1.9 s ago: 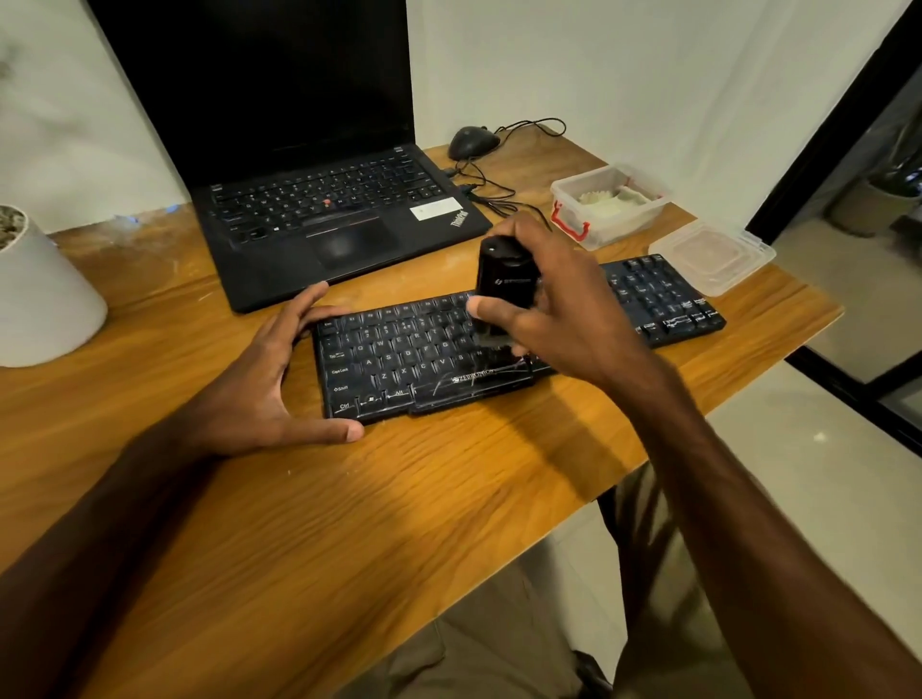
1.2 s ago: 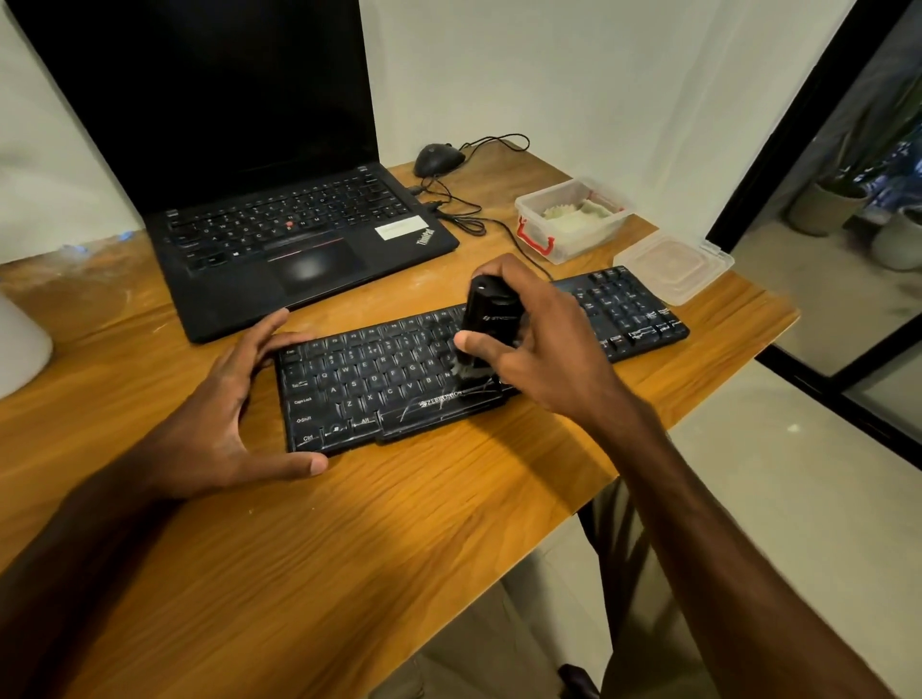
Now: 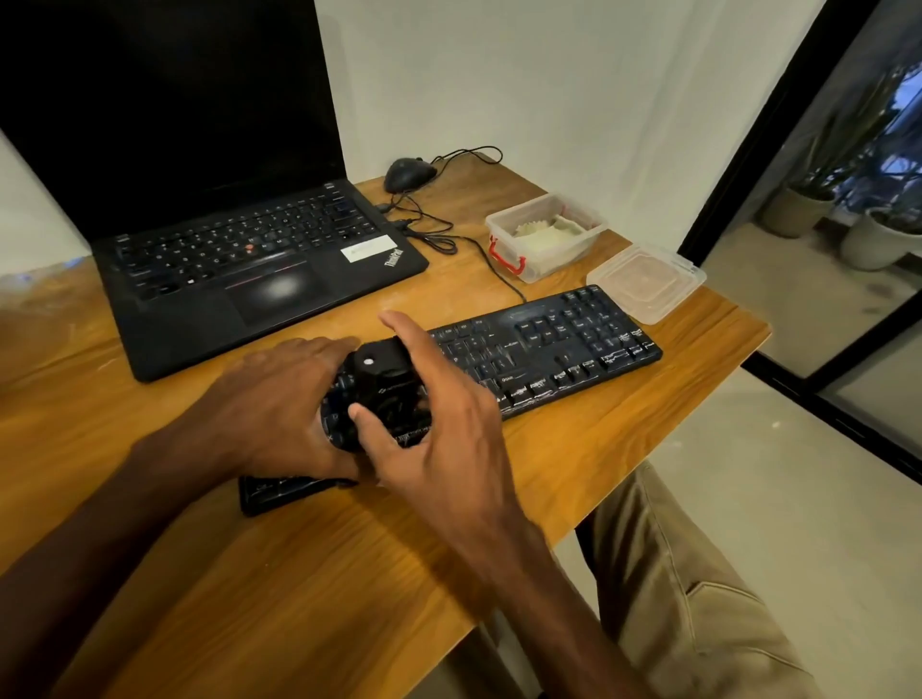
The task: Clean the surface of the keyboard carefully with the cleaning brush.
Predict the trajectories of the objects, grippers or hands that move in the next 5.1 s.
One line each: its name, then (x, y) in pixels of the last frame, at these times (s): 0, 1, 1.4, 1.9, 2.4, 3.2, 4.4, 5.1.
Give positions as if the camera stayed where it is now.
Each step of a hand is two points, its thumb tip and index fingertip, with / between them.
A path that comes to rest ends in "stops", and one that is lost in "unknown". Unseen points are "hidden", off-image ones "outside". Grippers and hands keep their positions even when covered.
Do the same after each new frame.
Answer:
black cleaning brush: (386, 396) (525, 338) (556, 328) (560, 333) (571, 330) (626, 292) (653, 275) (647, 290)
black wired keyboard: (468, 378) (459, 383) (459, 382) (463, 380) (464, 378) (469, 378) (451, 384) (440, 386)
left hand: (393, 481)/(378, 372) (405, 482)/(376, 333) (408, 478)/(376, 333) (408, 477)/(375, 330) (411, 476)/(378, 326) (519, 437)/(474, 310) (495, 442)/(455, 321) (484, 446)/(445, 329)
right hand: (358, 409)/(399, 304) (498, 353)/(547, 268) (529, 343)/(571, 266) (539, 348)/(577, 269) (548, 345)/(587, 266) (595, 299)/(639, 234) (615, 294)/(654, 229) (611, 312)/(643, 245)

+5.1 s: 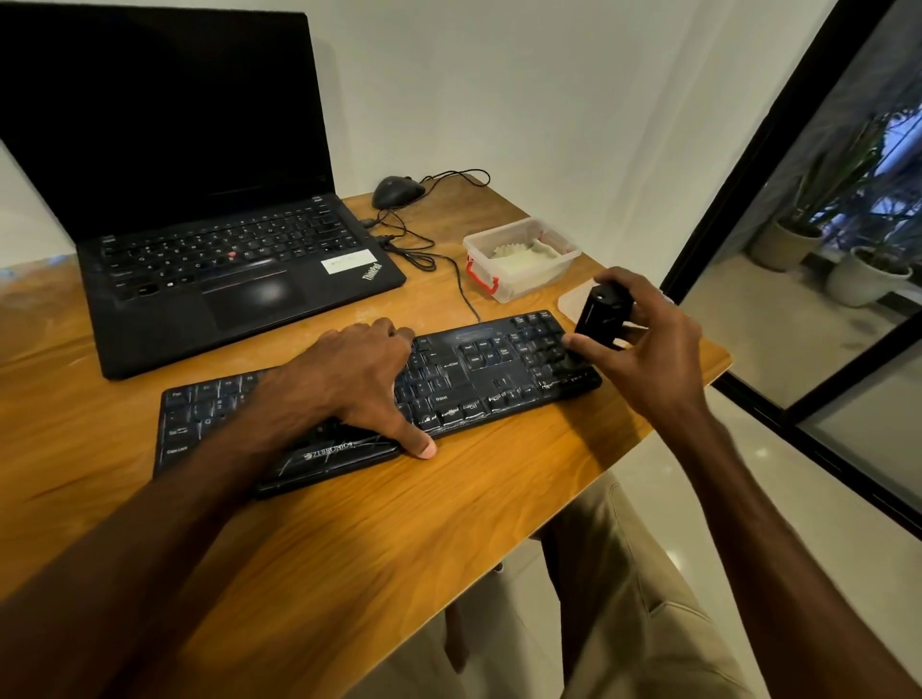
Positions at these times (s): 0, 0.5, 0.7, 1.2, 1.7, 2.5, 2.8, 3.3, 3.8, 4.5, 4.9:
black cleaning brush: (599, 317) (604, 326) (613, 321) (587, 330) (568, 342) (559, 347) (504, 356) (505, 358) (577, 383) (531, 358) (491, 370)
right hand: (565, 336)/(597, 274) (572, 345)/(602, 289) (582, 335)/(615, 279) (555, 347)/(589, 290) (541, 364)/(563, 295) (521, 361)/(559, 300) (471, 369)/(505, 303) (473, 368)/(511, 304) (538, 388)/(587, 359) (490, 362)/(541, 317) (455, 378)/(501, 322)

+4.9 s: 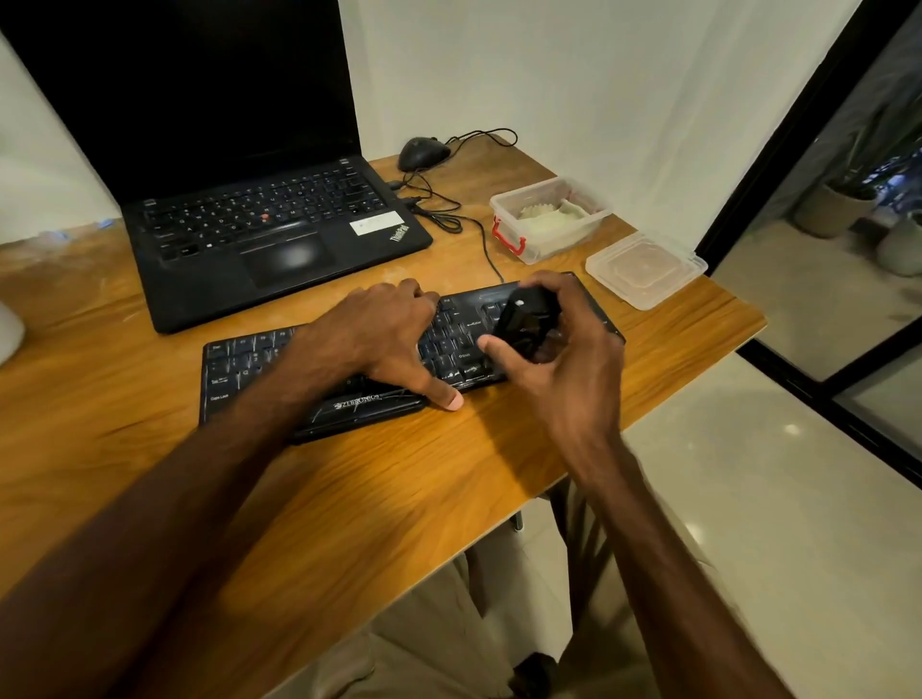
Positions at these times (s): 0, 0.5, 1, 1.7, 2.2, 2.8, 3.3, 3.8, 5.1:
black cleaning brush: (520, 324) (524, 322) (492, 327) (471, 333) (516, 366) (576, 370) (525, 380) (481, 343) (300, 390)
left hand: (466, 409)/(435, 300) (366, 447)/(331, 295) (328, 455)/(301, 309) (323, 459)/(302, 320) (324, 456)/(300, 317) (323, 459)/(302, 321) (324, 458)/(304, 322) (309, 460)/(303, 320) (304, 456)/(305, 334)
right hand: (485, 331)/(532, 277) (487, 330)/(534, 272) (453, 341)/(491, 275) (440, 347)/(479, 278) (477, 379)/(520, 338) (538, 371)/(598, 344) (488, 381)/(541, 349) (437, 354)/(490, 304) (262, 409)/(305, 333)

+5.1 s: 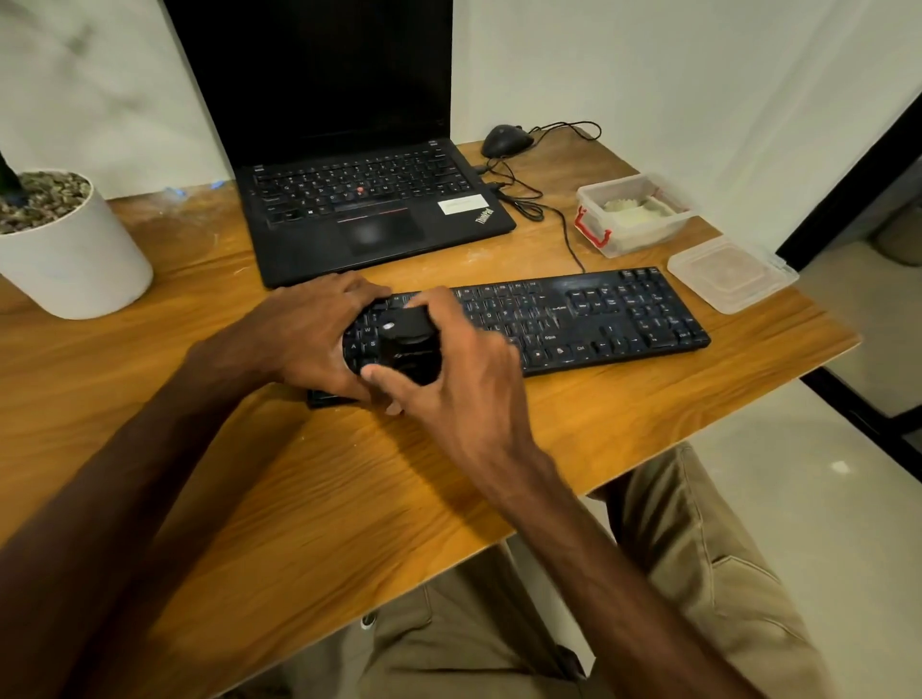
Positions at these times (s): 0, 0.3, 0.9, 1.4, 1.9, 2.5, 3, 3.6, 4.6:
black cleaning brush: (408, 349) (516, 320) (440, 350) (458, 341) (385, 354) (380, 341) (392, 319) (269, 369) (341, 358)
black wired keyboard: (511, 329) (512, 332) (514, 328) (513, 330) (497, 331) (483, 331) stops
left hand: (401, 412)/(399, 301) (406, 415)/(398, 290) (405, 410)/(396, 289) (337, 409)/(321, 289) (335, 414)/(318, 291) (316, 419)/(300, 293) (310, 431)/(303, 296) (310, 429)/(306, 311) (302, 429)/(297, 298)
right hand: (374, 362)/(417, 297) (475, 327)/(525, 277) (398, 362)/(447, 304) (425, 353)/(466, 292) (355, 364)/(383, 312) (350, 340)/(377, 296) (374, 321)/(379, 283) (245, 381)/(250, 333) (313, 369)/(326, 321)

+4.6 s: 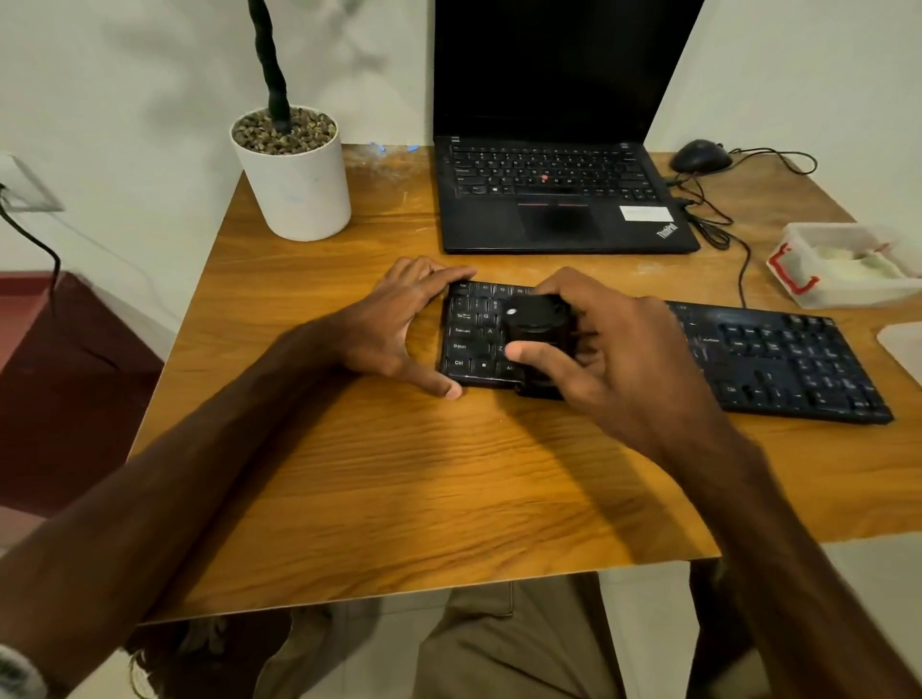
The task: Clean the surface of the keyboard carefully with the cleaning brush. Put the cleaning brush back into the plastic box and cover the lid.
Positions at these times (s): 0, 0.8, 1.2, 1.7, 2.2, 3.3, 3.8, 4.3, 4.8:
black cleaning brush: (537, 337) (606, 334) (506, 323) (514, 338) (538, 348) (756, 367) outside outside outside
black wired keyboard: (655, 350) (660, 352) (659, 351) (658, 351) (656, 351) (656, 367) (673, 370) stops
left hand: (457, 392)/(476, 269) (457, 398)/(477, 269) (460, 396)/(477, 272) (459, 395)/(478, 273) (460, 392)/(476, 274) (525, 445)/(437, 299) (685, 425)/(665, 321) (756, 434)/(748, 343) (749, 430)/(740, 342)
right hand: (514, 340)/(529, 297) (589, 333)/(606, 296) (484, 332)/(498, 288) (495, 347)/(507, 298) (524, 351)/(535, 303) (812, 352)/(799, 341) outside outside outside

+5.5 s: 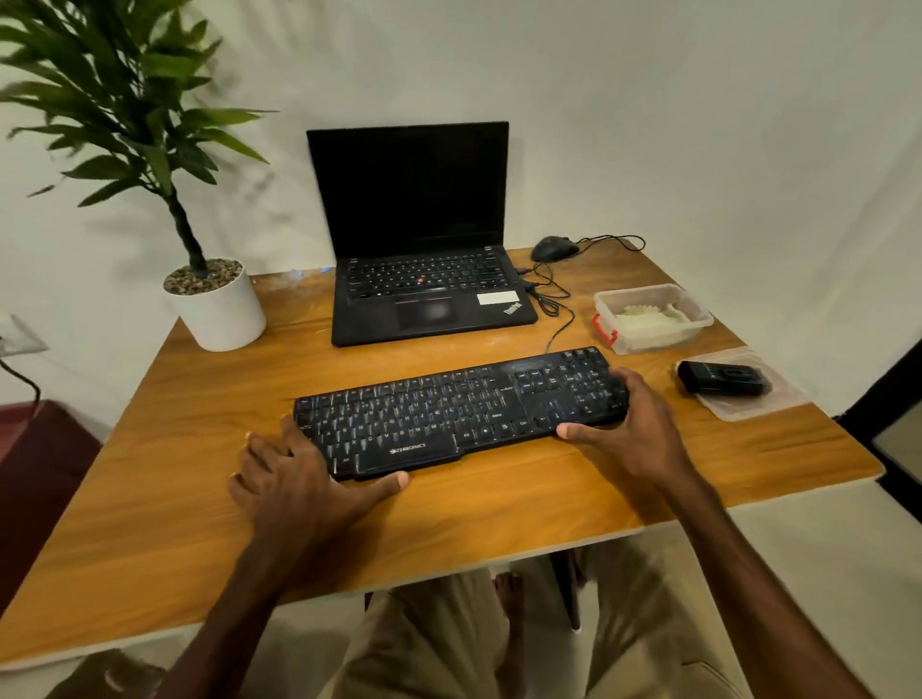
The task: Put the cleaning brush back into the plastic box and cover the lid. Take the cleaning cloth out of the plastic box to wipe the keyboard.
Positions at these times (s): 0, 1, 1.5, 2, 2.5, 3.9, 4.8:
black wired keyboard: (468, 411) (438, 362) (437, 360) (441, 364) (449, 364) (460, 394) (450, 388)
cream cleaning cloth: (650, 321) (650, 321) (650, 321) (650, 321) (650, 321) (635, 321) (458, 300)
left hand: (405, 474)/(285, 417) (388, 411)/(285, 360) (391, 407)/(287, 359) (409, 404)/(327, 355) (394, 373)/(299, 375) (482, 390)/(430, 352) (440, 253)/(445, 266)
right hand: (557, 433)/(609, 371) (519, 386)/(567, 336) (510, 385)/(575, 333) (509, 386)/(577, 328) (518, 385)/(587, 330) (641, 324)/(660, 301) (479, 250)/(469, 260)

